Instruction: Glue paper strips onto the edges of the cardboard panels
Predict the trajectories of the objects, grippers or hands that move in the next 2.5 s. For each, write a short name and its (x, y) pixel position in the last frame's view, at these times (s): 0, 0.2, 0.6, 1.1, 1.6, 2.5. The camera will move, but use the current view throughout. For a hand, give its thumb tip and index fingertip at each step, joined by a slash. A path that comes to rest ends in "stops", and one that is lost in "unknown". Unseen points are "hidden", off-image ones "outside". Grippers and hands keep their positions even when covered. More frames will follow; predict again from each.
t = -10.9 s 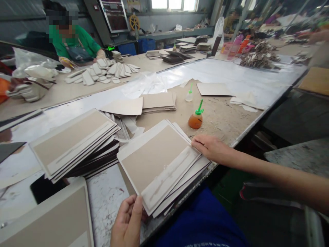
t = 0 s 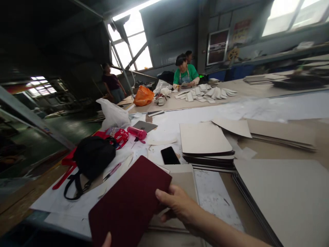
maroon panel: (130, 203) (115, 182) (119, 175) (122, 176) hidden hidden
beige cardboard panel with paper strips: (180, 185) (180, 185) (169, 196) (170, 195) (136, 178) (122, 173)
beige cardboard panel with paper strips: hidden hidden hidden (161, 240) (161, 240) (170, 214)
right hand: (157, 195)/(154, 193) (172, 205)/(170, 198) (192, 182)/(195, 181) (188, 169)/(193, 172) (174, 156)/(174, 156) (197, 184)/(196, 186)

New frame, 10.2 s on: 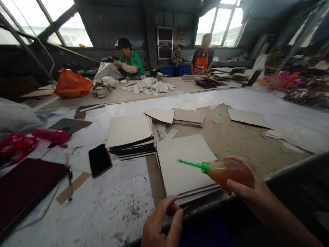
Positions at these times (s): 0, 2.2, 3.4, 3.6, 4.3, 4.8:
glue bottle with green nozzle: (229, 174) (210, 179) (222, 179) (219, 176) (206, 161) (194, 154)
right hand: (226, 178)/(226, 159) (213, 167)/(197, 175) (232, 177)/(215, 167) unknown

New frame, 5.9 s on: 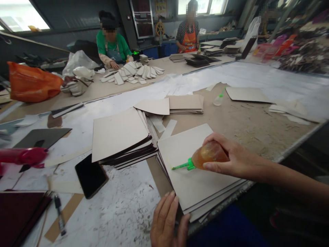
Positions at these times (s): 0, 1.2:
glue bottle with green nozzle: (209, 156) (245, 179)
right hand: (205, 165)/(206, 150) (243, 192)/(233, 167)

